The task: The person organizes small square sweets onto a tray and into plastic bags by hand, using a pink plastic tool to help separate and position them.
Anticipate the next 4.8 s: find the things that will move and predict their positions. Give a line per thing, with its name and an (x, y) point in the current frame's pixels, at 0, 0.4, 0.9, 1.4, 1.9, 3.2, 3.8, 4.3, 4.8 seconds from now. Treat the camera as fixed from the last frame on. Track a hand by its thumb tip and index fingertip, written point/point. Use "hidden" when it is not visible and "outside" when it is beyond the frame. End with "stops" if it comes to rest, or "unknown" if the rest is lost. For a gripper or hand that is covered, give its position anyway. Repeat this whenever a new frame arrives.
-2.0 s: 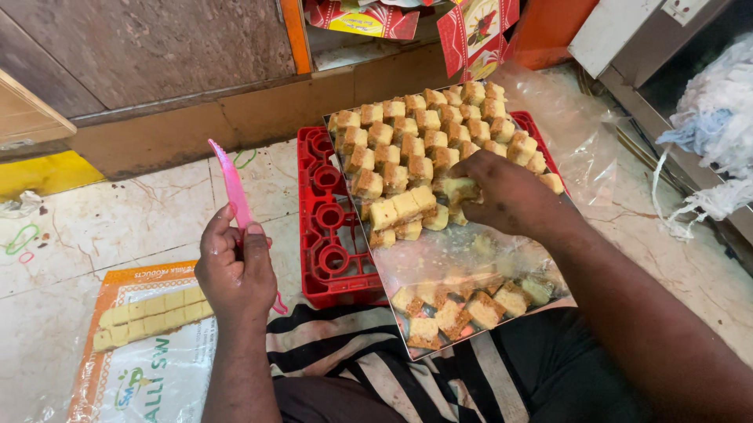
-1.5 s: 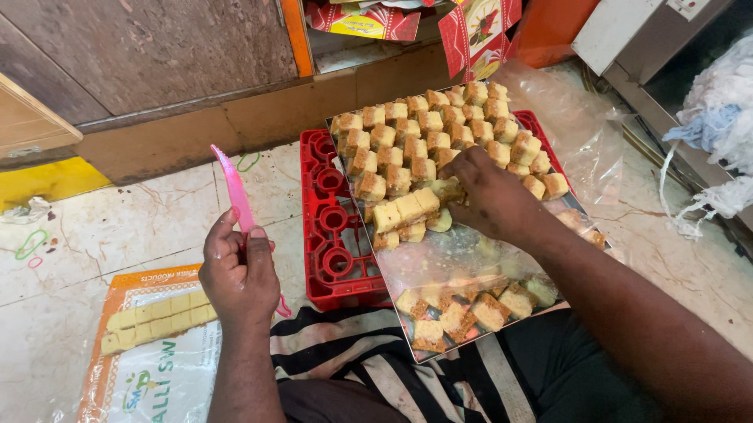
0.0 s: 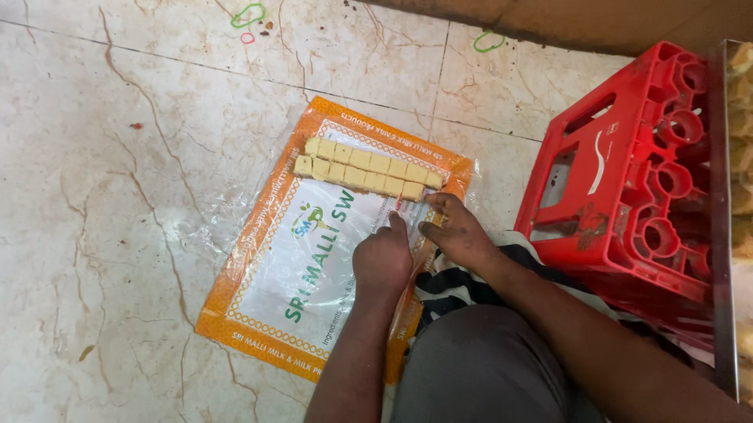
pink plastic knife: (398, 206) (408, 213) (386, 236) (351, 222) (536, 151) (583, 174) (467, 155) (379, 203) (377, 198)
yellow sweet cube with brown crust: (413, 190) (419, 196) (425, 208) (609, 338) outside outside outside stops
left hand: (398, 239)/(390, 214) (396, 240)/(403, 216) (384, 259)/(380, 236) (356, 246)/(345, 225) (541, 184)/(520, 139) (591, 198)/(572, 162) (463, 185)/(455, 151) (375, 240)/(369, 214) (375, 224)/(368, 204)
right hand: (422, 225)/(429, 198) (427, 221)/(435, 192) (423, 222)/(429, 195) (604, 369)/(610, 309) outside outside outside (516, 276)/(505, 247) (425, 239)/(416, 210)

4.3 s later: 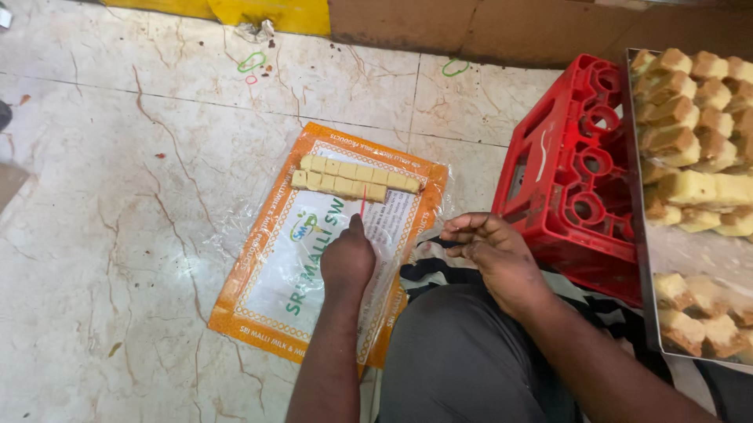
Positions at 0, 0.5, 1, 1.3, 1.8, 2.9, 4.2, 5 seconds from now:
pink plastic knife: (362, 208) (363, 207) (372, 206) (346, 229) (264, 254) (268, 254) hidden (513, 157)
yellow sweet cube with brown crust: (375, 193) (375, 193) (385, 197) (380, 204) (360, 202) (339, 208) (585, 302) outside
left hand: (360, 239)/(355, 219) (362, 228)/(357, 213) (365, 236)/(367, 218) (346, 255)/(340, 235) (266, 258)/(261, 248) (272, 263)/(266, 250) (351, 213)/(346, 203) (523, 173)/(510, 155)
right hand: (467, 249)/(456, 226) (402, 235)/(395, 213) (396, 219)/(402, 192) (388, 222)/(391, 197) (375, 214)/(362, 195) (346, 227)/(339, 202) (564, 331)/(558, 275) outside

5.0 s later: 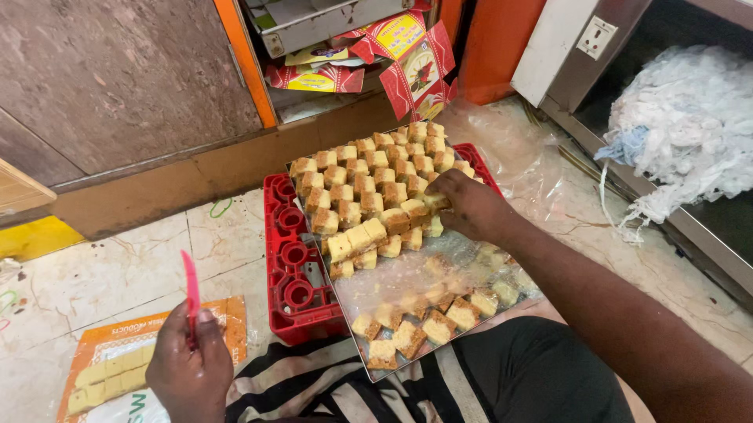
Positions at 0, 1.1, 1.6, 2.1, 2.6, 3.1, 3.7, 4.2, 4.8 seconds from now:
pink plastic knife: (192, 305) (137, 406) (151, 399) (166, 389) outside outside outside outside outside
yellow sweet cube with brown crust: (150, 376) (150, 376) (150, 376) (169, 367) (171, 375) (160, 398) (188, 409) (181, 393) (186, 399)
left hand: (206, 313)/(193, 303) outside (159, 419)/(159, 419) (165, 422)/(165, 400) outside outside outside outside outside
right hand: (445, 220)/(432, 191) (194, 377)/(186, 356) (188, 387)/(189, 366) (192, 380)/(185, 349) (199, 371)/(187, 359) (187, 400)/(150, 390) (187, 420)/(187, 403) (188, 405)/(177, 381) (184, 406)/(195, 386)

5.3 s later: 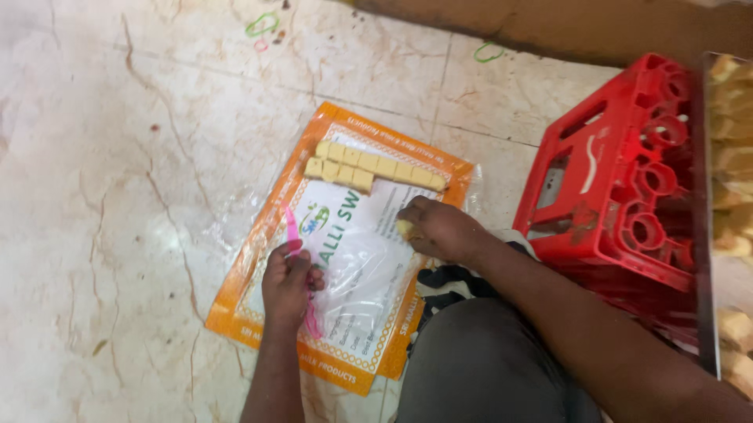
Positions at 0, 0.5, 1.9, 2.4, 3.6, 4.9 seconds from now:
pink plastic knife: (294, 243) (343, 202) (376, 194) (360, 196) (333, 210) (313, 221)
yellow sweet cube with brown crust: (407, 227) outside outside stops
yellow sweet cube with brown crust: (362, 180) (362, 180) (362, 180) (362, 180) (379, 179) (393, 222)
left hand: (304, 254)/(300, 245) (371, 196)/(355, 183) (389, 215)/(377, 201) (354, 227)/(354, 220) (334, 224)/(329, 214) (318, 233)/(320, 229)
right hand: (411, 244)/(397, 216) outside outside (552, 301)/(548, 269) (392, 211)/(397, 179) (399, 213)/(397, 197)

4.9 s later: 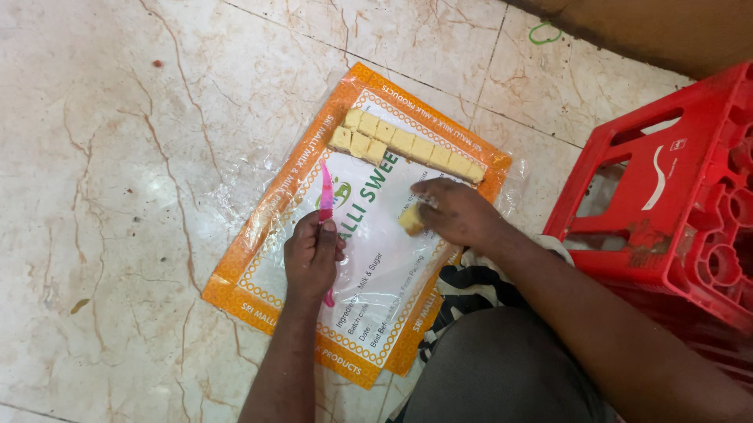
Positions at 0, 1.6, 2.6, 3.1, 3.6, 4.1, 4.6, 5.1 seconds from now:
pink plastic knife: (326, 209) (514, 235) (643, 222) (650, 221) (577, 178) (394, 235) (436, 182) (437, 181)
yellow sweet cube with brown crust: (413, 219) outside outside outside outside stops
left hand: (331, 223)/(332, 217) (544, 200)/(529, 174) (638, 248)/(619, 224) (642, 247)/(626, 222) (570, 209)/(562, 188) (396, 260)/(386, 247) (429, 211)/(424, 202) (430, 210)/(424, 205)
right hand: (420, 210)/(418, 191) outside outside outside outside outside (486, 220)/(505, 185) (448, 189)/(458, 152)

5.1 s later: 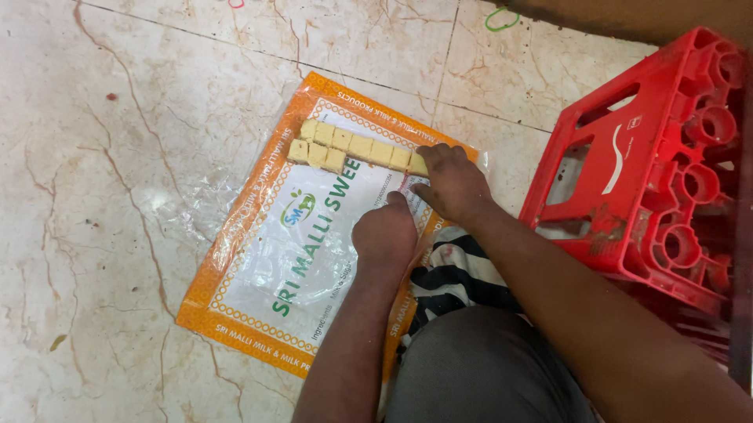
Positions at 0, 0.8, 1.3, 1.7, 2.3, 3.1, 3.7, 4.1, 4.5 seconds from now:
pink plastic knife: (404, 184) (406, 190) (500, 185) outside outside outside outside outside outside
oblong yellow sweet piece: (424, 165) (524, 211) outside outside outside stops
left hand: (399, 215)/(393, 210) (400, 235)/(391, 215) (490, 221)/(477, 196) outside outside outside outside outside outside
right hand: (415, 192)/(421, 153) (523, 235)/(511, 199) outside outside outside outside outside outside outside

